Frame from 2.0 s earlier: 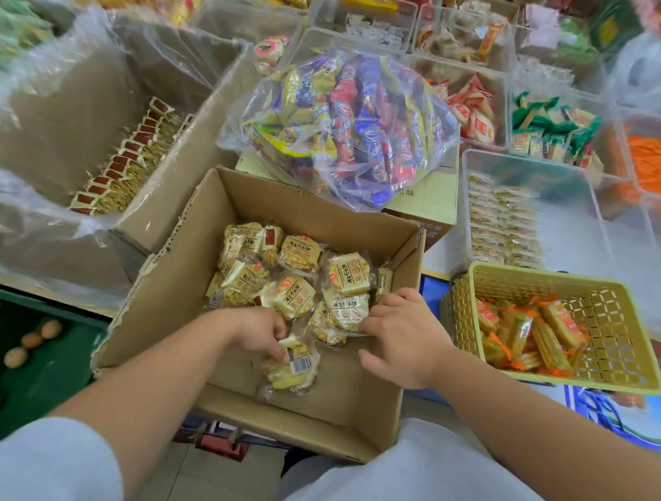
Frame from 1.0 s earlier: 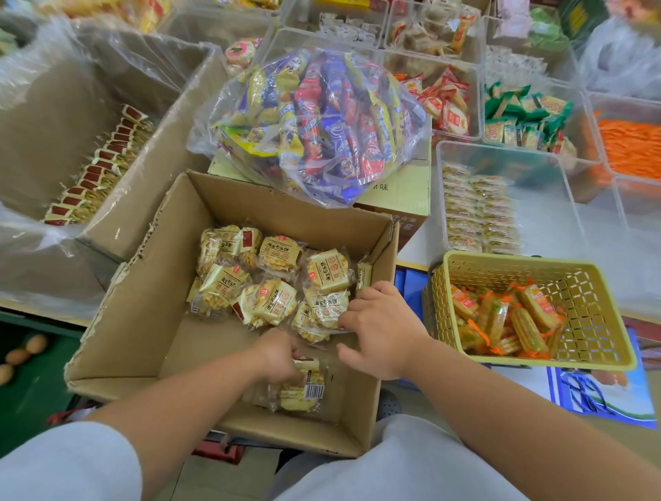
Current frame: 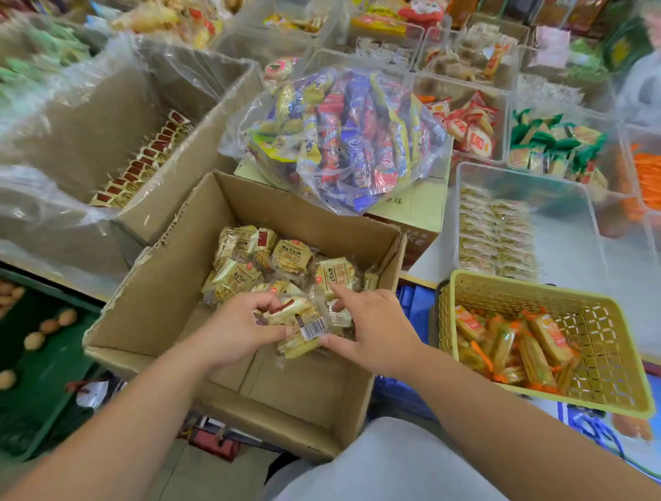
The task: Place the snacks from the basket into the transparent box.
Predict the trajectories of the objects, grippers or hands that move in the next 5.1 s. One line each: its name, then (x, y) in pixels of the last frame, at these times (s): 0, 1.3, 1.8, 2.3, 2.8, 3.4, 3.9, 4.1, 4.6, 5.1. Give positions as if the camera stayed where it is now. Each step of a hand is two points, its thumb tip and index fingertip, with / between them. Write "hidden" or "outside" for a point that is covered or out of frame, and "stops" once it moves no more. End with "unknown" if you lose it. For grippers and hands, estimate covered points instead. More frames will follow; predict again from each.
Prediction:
yellow wrapped cracker packet: (304, 331) (550, 207) (521, 188) (509, 193) (512, 194) (509, 189) (494, 200) (498, 199) (509, 199) (509, 199)
yellow wrapped cracker packet: (284, 310) (509, 236) (489, 235) (482, 239) (482, 239) (481, 237) (483, 236) (483, 236) (486, 225) (485, 225)
left hand: (293, 334)/(283, 329) (497, 226)/(501, 239) (499, 244)/(481, 240) (486, 256)/(480, 244) (485, 255)/(479, 240) (483, 255)/(480, 238) (487, 256)/(483, 238) (488, 256)/(482, 238) (491, 241)/(490, 214) (495, 240)/(485, 216)
right hand: (318, 333)/(325, 282) (560, 226)/(572, 206) (536, 192)/(538, 190) (533, 198)/(523, 190) (527, 182)/(524, 197) (522, 174)/(503, 196) (503, 188)/(508, 213) (499, 188)/(515, 214) (549, 204)/(523, 213) (529, 198)/(502, 208)

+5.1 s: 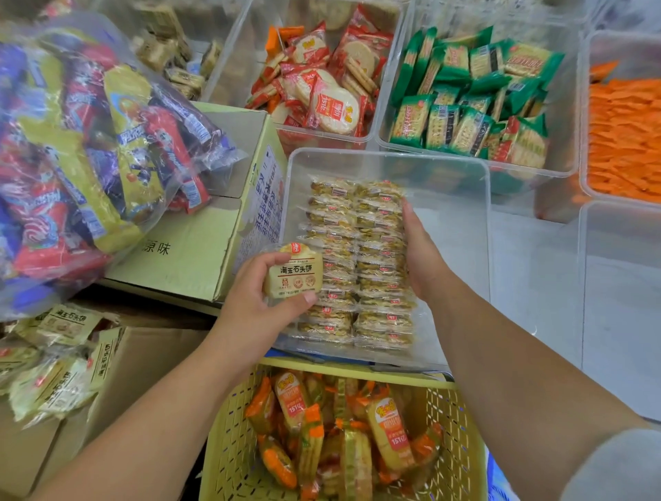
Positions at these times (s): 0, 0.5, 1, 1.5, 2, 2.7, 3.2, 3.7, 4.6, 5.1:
yellow wrapped cracker packet: (294, 273) (292, 276) (292, 286) (414, 358) (454, 349) (425, 350) (428, 349) hidden hidden hidden
yellow wrapped cracker packet: (1, 365) (1, 365) (1, 365) (1, 365) (1, 365) (1, 365) (1, 365) (1, 365) (15, 347) (16, 352)
left hand: (311, 295)/(296, 258) (300, 291)/(292, 255) (302, 290)/(296, 258) (398, 452)/(423, 413) (349, 398)/(315, 316) (343, 393)/(317, 325) (339, 393)/(319, 321) (95, 500)/(97, 432) (14, 377)/outside (3, 376)/outside
right hand: (400, 199)/(383, 205) (424, 249)/(424, 261) (410, 256)/(420, 258) (432, 322)/(385, 327) (471, 340)/(440, 328) (446, 336)/(459, 345) (440, 336)/(453, 348) (160, 439)/(169, 387) outside/(68, 471) (2, 492)/(64, 472)

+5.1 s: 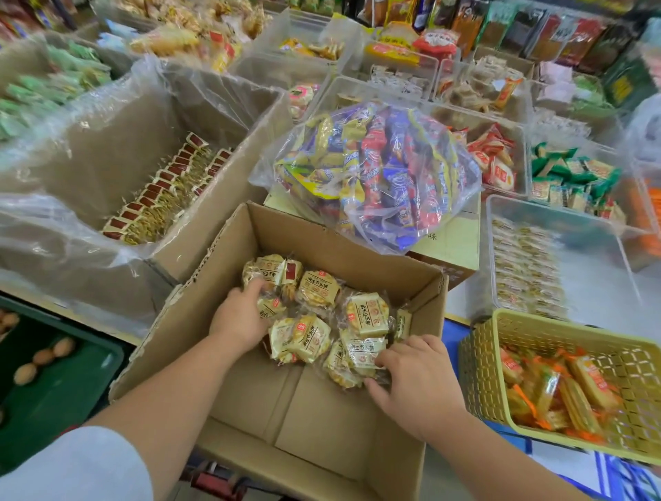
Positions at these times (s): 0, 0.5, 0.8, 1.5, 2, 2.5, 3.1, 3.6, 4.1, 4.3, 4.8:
yellow wrapped cracker packet: (306, 338) (296, 346) (343, 364) (601, 386) (658, 307) (596, 313) (594, 324) (608, 316) (647, 319) stops
yellow wrapped cracker packet: (268, 307) (252, 318) (271, 354) (555, 387) (584, 317) (576, 316) (569, 315) (601, 312) outside outside (600, 299)
yellow wrapped cracker packet: (254, 275) (239, 282) (262, 310) (539, 342) (567, 282) (557, 280) (550, 278) (580, 280) outside outside (570, 291)
left hand: (273, 320)/(267, 288) (264, 331)/(245, 292) (292, 357)/(263, 324) (550, 379)/(541, 359) (581, 315)/(569, 289) (572, 315)/(561, 288) (572, 315)/(544, 284) (595, 307)/(575, 286) outside outside (582, 325)/(577, 293)
right hand: (364, 377)/(384, 378) (363, 375)/(380, 371) (367, 410)/(382, 317) (627, 421)/(619, 376) outside/(657, 300) (605, 307)/(604, 306) (611, 318)/(622, 325) (598, 308)/(606, 313) outside/(640, 309) outside/(649, 299) (624, 294)/(595, 295)

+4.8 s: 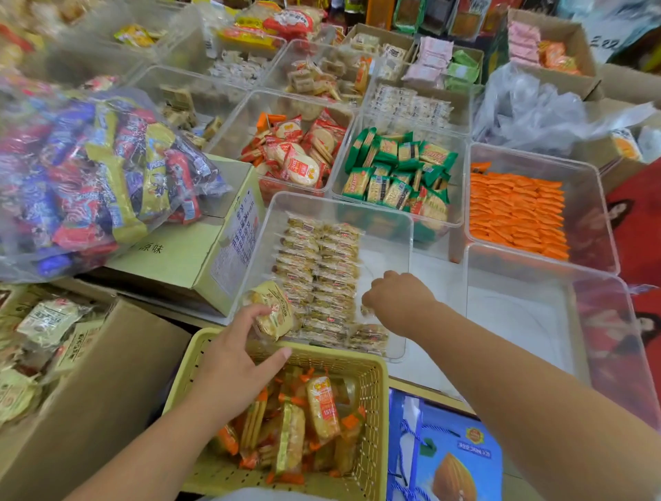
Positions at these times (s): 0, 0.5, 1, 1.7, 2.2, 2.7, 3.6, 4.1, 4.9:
yellow wrapped cracker packet: (368, 308) (363, 328) (359, 329) (364, 328) stops
yellow wrapped cracker packet: (272, 309) (271, 309) (272, 307) (350, 325) (370, 295) (361, 307) (365, 315) (374, 307) (374, 307)
left hand: (288, 348)/(272, 312) (283, 353)/(271, 312) (280, 348)/(267, 306) (330, 392)/(330, 381) (290, 346)/(248, 291) (289, 351)/(243, 288) (289, 351)/(242, 286) (221, 403)/(212, 348) outside
right hand: (390, 301)/(370, 302) (381, 314)/(381, 322) (379, 320)/(379, 328) (345, 312)/(337, 302) (401, 291)/(377, 282) (379, 306)/(377, 309) (380, 317)/(378, 324) (251, 333)/(261, 316) outside/(4, 449)

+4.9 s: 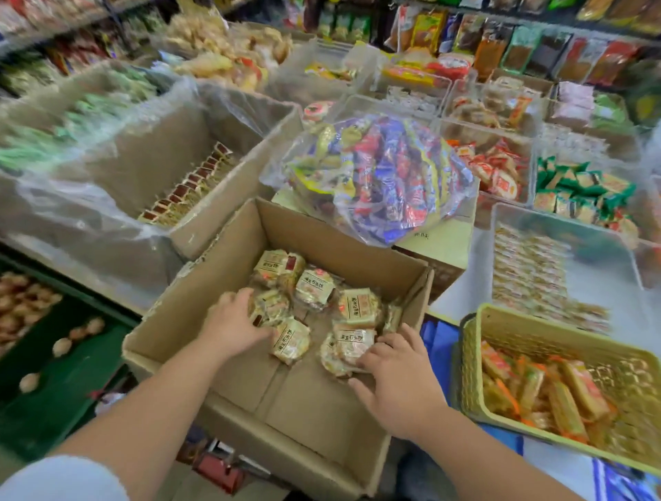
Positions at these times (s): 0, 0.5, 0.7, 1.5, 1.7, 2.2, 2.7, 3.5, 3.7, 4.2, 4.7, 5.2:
yellow wrapped cracker packet: (291, 340) (291, 340) (291, 340) (291, 340) (291, 340) (362, 321) (474, 339) (633, 313) (620, 296) (599, 289) (580, 299) (574, 308)
yellow wrapped cracker packet: hidden hidden hidden (266, 364) (253, 354) (314, 365) (471, 399) (624, 365) (612, 346) (556, 339) stops
yellow wrapped cracker packet: (270, 308) (283, 308) (288, 315) (295, 320) (284, 309) (304, 288) (413, 309) (548, 291) (546, 282) (500, 291) (501, 293) (495, 289)
left hand: (280, 332)/(251, 292) (303, 332)/(269, 285) (307, 340)/(268, 296) (296, 350)/(282, 333) (288, 337)/(278, 319) (333, 315)/(315, 291) (459, 322)/(439, 305) (606, 306)/(591, 288) (597, 290)/(579, 277) (546, 290)/(523, 285) (551, 291)/(523, 284) (544, 287)/(520, 281)
right hand: (348, 376)/(360, 370) (349, 374)/(364, 375) (351, 375)/(367, 378) (349, 376)/(365, 379) (350, 377)/(364, 376) (359, 320)/(362, 302) (518, 337)/(506, 307) outside/(658, 306) (645, 302)/(656, 283) (628, 285)/(607, 283) (599, 297)/(594, 298) (597, 305)/(583, 308)

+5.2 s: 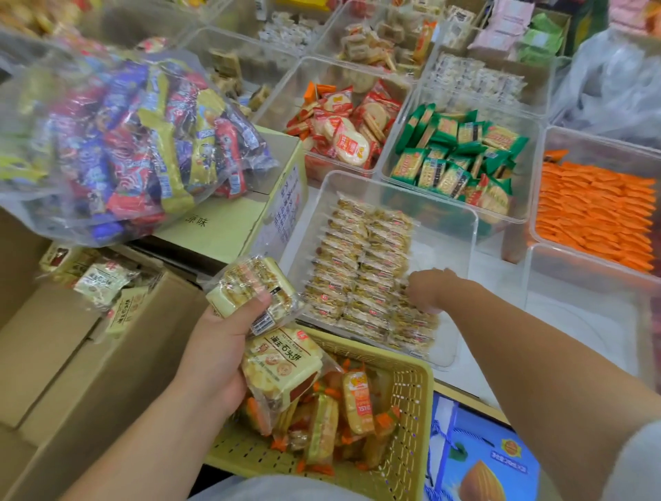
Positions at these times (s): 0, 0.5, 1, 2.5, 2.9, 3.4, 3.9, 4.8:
yellow wrapped cracker packet: (283, 365) (300, 367) (419, 270) hidden (425, 279) stops
yellow wrapped cracker packet: (251, 292) (264, 292) (293, 295) (321, 285) (393, 329) (403, 303) (439, 247) (414, 267)
left hand: (271, 298)/(269, 285) (286, 292)/(294, 288) (305, 292)/(297, 279) (320, 300)/(319, 276) (377, 385)/(390, 282) (372, 311)/(374, 303) (353, 320)/(301, 267) (350, 321)/(299, 266)
right hand: (433, 294)/(426, 295) (337, 374)/(317, 315) (431, 293)/(424, 269) (380, 259)/(380, 271) (398, 319)/(394, 298) (420, 306)/(421, 293) (448, 250)/(433, 238) (427, 263)/(424, 272)

